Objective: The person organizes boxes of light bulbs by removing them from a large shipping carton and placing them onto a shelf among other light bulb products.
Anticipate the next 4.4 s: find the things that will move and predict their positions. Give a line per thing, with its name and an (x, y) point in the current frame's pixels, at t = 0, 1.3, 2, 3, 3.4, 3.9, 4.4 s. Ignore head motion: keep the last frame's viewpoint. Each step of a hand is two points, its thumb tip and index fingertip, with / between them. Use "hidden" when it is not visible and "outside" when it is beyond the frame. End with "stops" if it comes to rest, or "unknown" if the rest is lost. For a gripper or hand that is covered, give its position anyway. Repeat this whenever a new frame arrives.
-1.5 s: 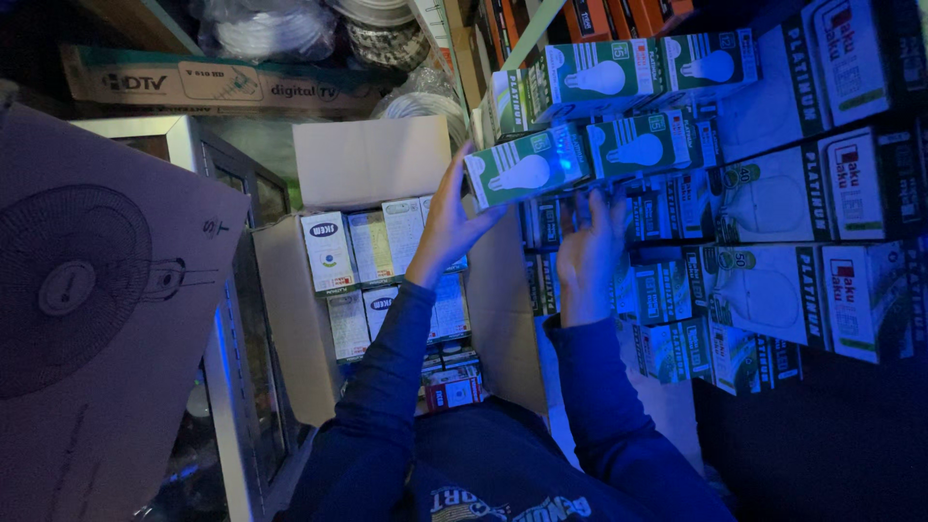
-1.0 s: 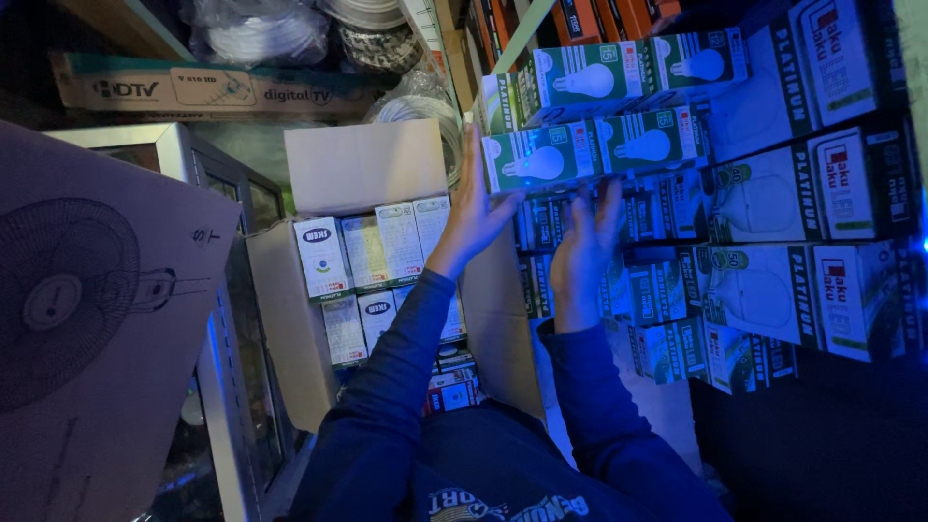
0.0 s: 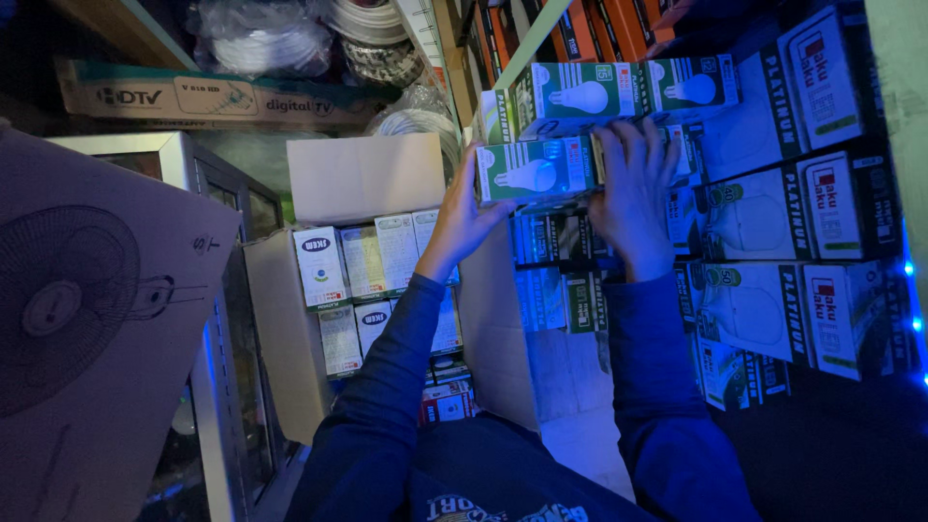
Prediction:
green and white light bulb box: (536, 168) (560, 161) (581, 161) (574, 163) (579, 160) (573, 163) (572, 164)
left hand: (513, 204)/(476, 140) (519, 177)/(480, 136) (531, 176)/(493, 133) (495, 187)/(478, 153) (526, 208)/(520, 175) (541, 216)/(520, 170) (543, 218)/(510, 168)
right hand: (604, 192)/(601, 130) (545, 248)/(578, 212) (515, 262)/(547, 229) (505, 278)/(528, 238) (524, 284)/(550, 251) (578, 216)/(646, 184) (571, 229)/(633, 194)

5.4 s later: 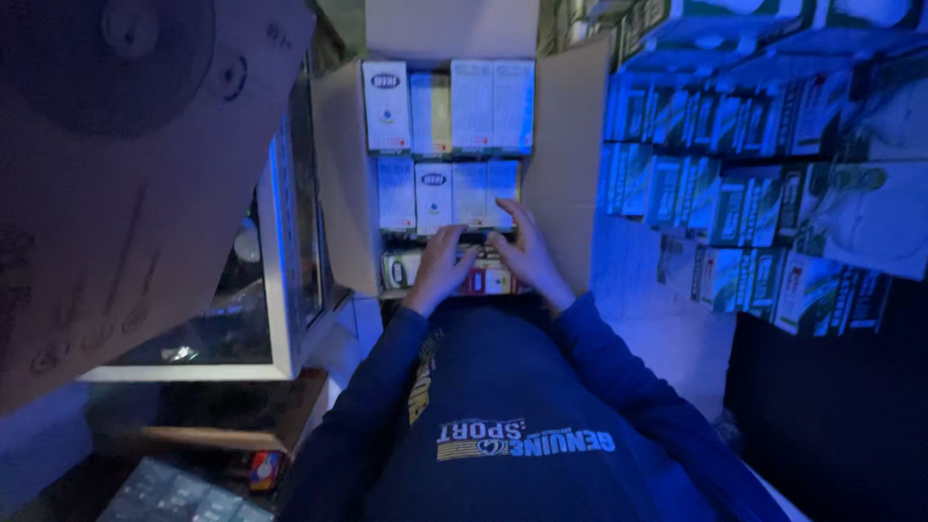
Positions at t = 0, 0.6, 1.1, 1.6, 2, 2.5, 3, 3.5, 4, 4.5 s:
green and white light bulb box: (386, 106) (386, 106) (386, 106) (390, 103) (397, 104) (405, 124) (431, 218) (446, 261) (494, 299) (486, 282)
left hand: (473, 250)/(463, 227) (414, 294)/(410, 264) (410, 294)/(410, 264) (391, 171)/(365, 137) (406, 174)/(379, 139) (413, 211)/(388, 161) (370, 258)/(359, 197) (375, 306)/(367, 227) (447, 377)/(433, 284) (450, 345)/(428, 268)
right hand: (493, 238)/(502, 201) (469, 292)/(477, 255) (451, 264)/(468, 234) (391, 148)/(412, 124) (401, 144)/(417, 129) (422, 163)/(430, 152) (445, 251)/(463, 188) (451, 303)/(501, 226) (535, 357)/(553, 297) (522, 334)/(554, 269)

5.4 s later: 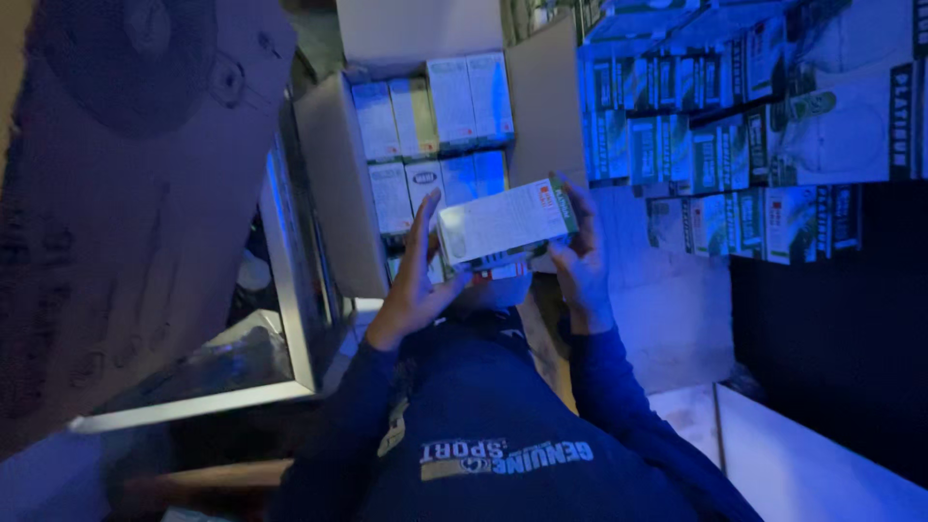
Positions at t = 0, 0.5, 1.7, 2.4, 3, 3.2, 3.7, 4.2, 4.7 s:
green and white light bulb box: (505, 223) (496, 222) (505, 271) (533, 179) (643, 81) (647, 78) (624, 79) (613, 80) (613, 80)
open cardboard shipping carton: (435, 168) (435, 168) (435, 168) (435, 168) (463, 176) (463, 166) (460, 166) (443, 177) (443, 177)
left hand: (466, 273)/(427, 196) (454, 264)/(422, 208) (464, 318)/(456, 331) (502, 234)/(473, 169) (605, 125)/(604, 52) (611, 116)/(612, 49) (598, 116)/(577, 49) (475, 239)/(463, 215) (450, 294)/(442, 265)
right hand: (551, 246)/(568, 187) (547, 240)/(552, 187) (558, 297)/(580, 259) (593, 208)/(621, 169) (547, 248)/(560, 194) (558, 241)/(565, 190) (557, 242)/(558, 199) (562, 241)/(574, 199) (473, 252)/(481, 214)

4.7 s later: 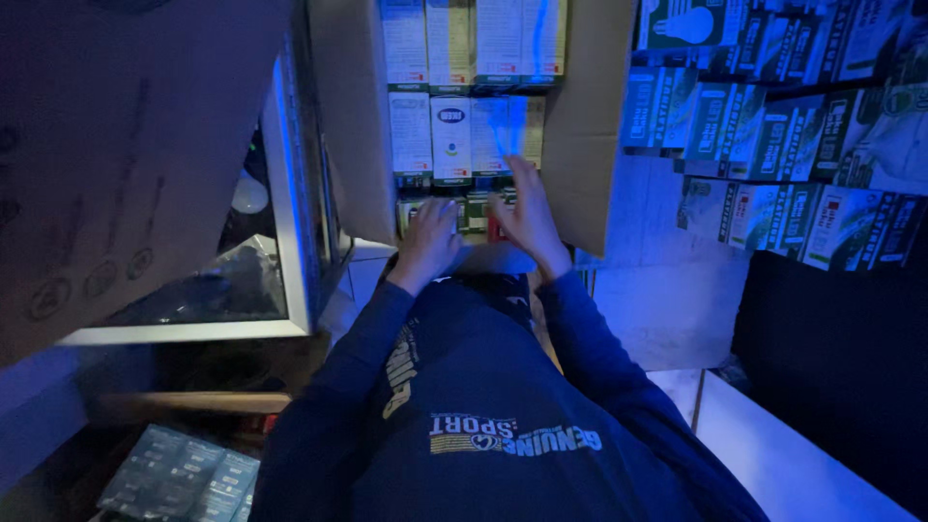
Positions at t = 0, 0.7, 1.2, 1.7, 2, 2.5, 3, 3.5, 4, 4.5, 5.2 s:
green and white light bulb box: (499, 38) (498, 25) (482, 53) (485, 192) (506, 203) (599, 98) (605, 32) (608, 26) (612, 29) (626, 31) (660, 31)
open cardboard shipping carton: (470, 110) (470, 110) (470, 110) (470, 110) (470, 110) (470, 110) (472, 95) (472, 94) stops
left hand: (458, 238)/(455, 205) (467, 176)/(461, 144) (440, 185)/(432, 154) (438, 215)/(422, 127) (451, 228)/(455, 154) (564, 150)/(540, 79) (579, 88)/(557, 23) (568, 69)/outside (580, 67)/outside (588, 62)/outside (618, 40)/outside
right hand: (492, 197)/(509, 156) (472, 75)/(511, 58) (497, 85)/(522, 82) (544, 180)/(545, 161) (574, 176)/(573, 161) (595, 175)/(615, 137) (544, 205)/(557, 160) (546, 206)/(553, 162) (546, 201)/(553, 159) (549, 197)/(555, 154) (555, 194)/(561, 157)

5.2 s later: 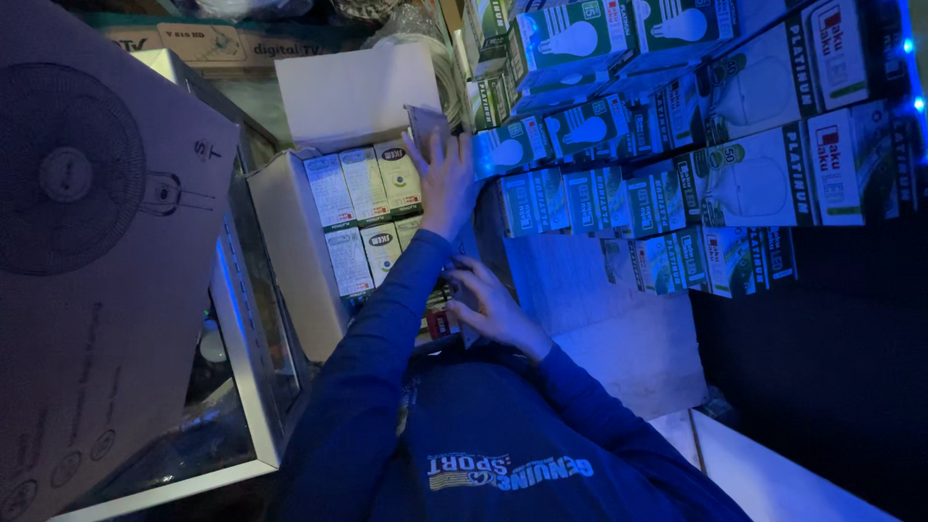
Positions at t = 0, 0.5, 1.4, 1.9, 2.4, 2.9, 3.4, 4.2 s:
green and white light bulb box: (512, 148) (542, 135) (566, 132) (566, 129) (568, 124) (570, 127) (572, 124) (561, 118)
open cardboard shipping carton: (377, 225) (381, 225) (399, 223) stops
left hand: (473, 170)/(462, 135) (512, 162)/(504, 116) (558, 163)/(521, 125) (565, 165)/(528, 119) (568, 161)/(526, 120) (572, 146)/(518, 102) (570, 129)/(533, 63) (512, 174)/(489, 129)
right hand: (452, 307)/(450, 273) (460, 305)/(457, 270) (624, 153)/(639, 130) (618, 169)/(636, 145) (619, 139)/(624, 121) (619, 145)/(628, 127) (579, 178)/(605, 149) (561, 212)/(584, 171)

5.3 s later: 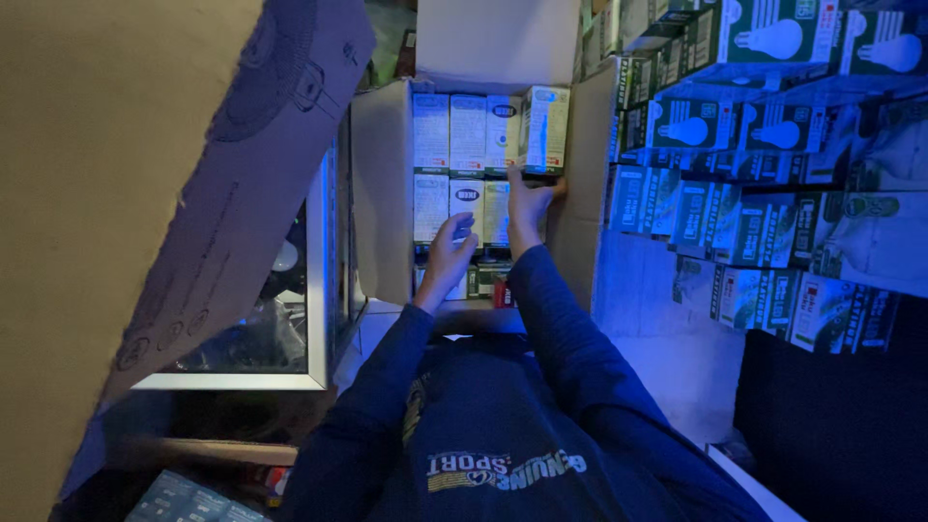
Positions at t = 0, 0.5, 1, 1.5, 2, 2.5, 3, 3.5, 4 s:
green and white light bulb box: (544, 129) (528, 156) (518, 235) (522, 198) (621, 175) (713, 123) (732, 111) stops
open cardboard shipping carton: (481, 183) (481, 183) (481, 183) (481, 183) (473, 182) (469, 176) (481, 173) (509, 178) (480, 188)
left hand: (474, 236)/(468, 213) (459, 226)/(444, 193) (482, 263)/(483, 200) (495, 244)/(471, 190) (578, 214)/(569, 153) (670, 157)/(677, 88) (695, 140)/(704, 67) (577, 200)/(574, 162) (446, 249)/(438, 230)
right hand: (511, 167)/(558, 171) (548, 194)/(550, 190) (574, 242)/(569, 220) (607, 255)/(649, 224) (541, 283)/(559, 241) (550, 284)/(559, 246) (565, 286)/(566, 246) (579, 270)/(588, 230) (461, 259)/(474, 222)

